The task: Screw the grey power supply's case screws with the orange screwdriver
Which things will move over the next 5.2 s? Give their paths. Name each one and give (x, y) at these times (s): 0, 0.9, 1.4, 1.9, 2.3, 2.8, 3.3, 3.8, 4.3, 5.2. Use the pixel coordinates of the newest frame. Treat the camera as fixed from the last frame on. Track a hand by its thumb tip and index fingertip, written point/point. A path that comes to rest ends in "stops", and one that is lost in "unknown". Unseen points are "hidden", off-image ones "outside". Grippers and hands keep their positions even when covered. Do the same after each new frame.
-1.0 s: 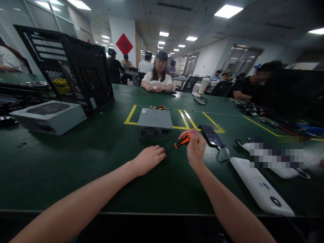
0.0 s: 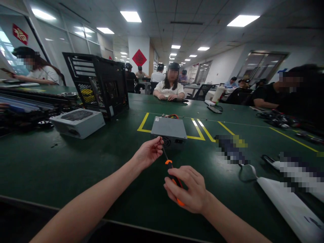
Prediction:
orange and black screwdriver: (171, 170) (166, 174) (175, 165) (174, 163) (185, 156) (186, 153) (185, 149) (187, 150) (187, 152) (183, 156)
small case screw: (162, 140) (168, 144) (175, 143) (174, 142) hidden hidden hidden hidden hidden hidden
left hand: (160, 138)/(162, 139) (168, 144)/(169, 145) (173, 144)/(176, 143) (172, 144)/(176, 143) (173, 148)/(177, 147) (173, 153)/(178, 151) (169, 151)/(175, 146) (169, 150)/(175, 146) (169, 151)/(174, 148) (169, 150)/(173, 148)
right hand: (168, 183)/(166, 183) (156, 203)/(159, 189) (169, 182)/(167, 178) (169, 178)/(167, 174) (184, 162)/(184, 156) (186, 160)/(184, 154) (185, 156)/(183, 150) (188, 155)/(187, 148) (188, 157)/(187, 150) (183, 167)/(178, 166)

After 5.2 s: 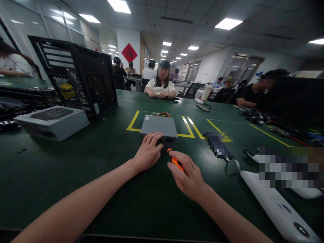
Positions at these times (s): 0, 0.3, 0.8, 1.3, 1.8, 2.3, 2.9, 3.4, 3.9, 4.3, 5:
orange and black screwdriver: (173, 156) (174, 154) (174, 156) (174, 154) (175, 153) stops
right hand: (173, 167)/(168, 167) (175, 167)/(170, 165) (175, 167)/(170, 165) (176, 166)/(172, 164) (177, 165)/(172, 162) (179, 163)/(176, 157) (181, 160)/(179, 152) (181, 161)/(179, 153) (180, 160)/(181, 151) (180, 160)/(179, 152) (181, 162)/(177, 154)

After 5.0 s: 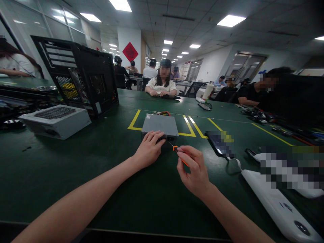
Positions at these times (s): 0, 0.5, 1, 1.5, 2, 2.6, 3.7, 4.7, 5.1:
orange and black screwdriver: (178, 151) (181, 154) (181, 157) (180, 158) (178, 159) (181, 167) (173, 170) (163, 171) (175, 163)
small case screw: hidden hidden hidden hidden hidden (164, 151) (163, 150) (160, 148) (172, 140)
left hand: (159, 147)/(166, 140) (158, 147)/(164, 144) (155, 149)/(155, 149) (152, 151)/(153, 152) (153, 150)/(154, 151) (163, 148)/(163, 149) (162, 147)/(163, 149) (161, 146)/(163, 147) (162, 144)/(167, 146)
right hand: (182, 160)/(179, 152) (184, 161)/(184, 153) (183, 160)/(184, 151) (182, 161)/(182, 152) (181, 163)/(180, 157) (183, 174)/(181, 178) (172, 184)/(170, 187) (160, 194)/(158, 193) (172, 180)/(169, 180)

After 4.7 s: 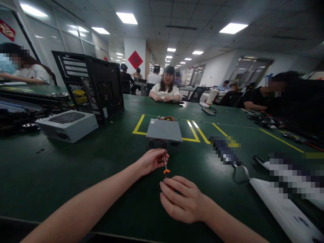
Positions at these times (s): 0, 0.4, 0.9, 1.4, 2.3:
orange and black screwdriver: (167, 177) (180, 169) (183, 165) (172, 175) (168, 184)
small case screw: (165, 154) (176, 146) (181, 144) (170, 152) (169, 153)
right hand: (165, 200)/(162, 199) (176, 186)/(173, 186) (178, 178)/(176, 177) (170, 198)/(167, 197) (160, 199)/(161, 196)

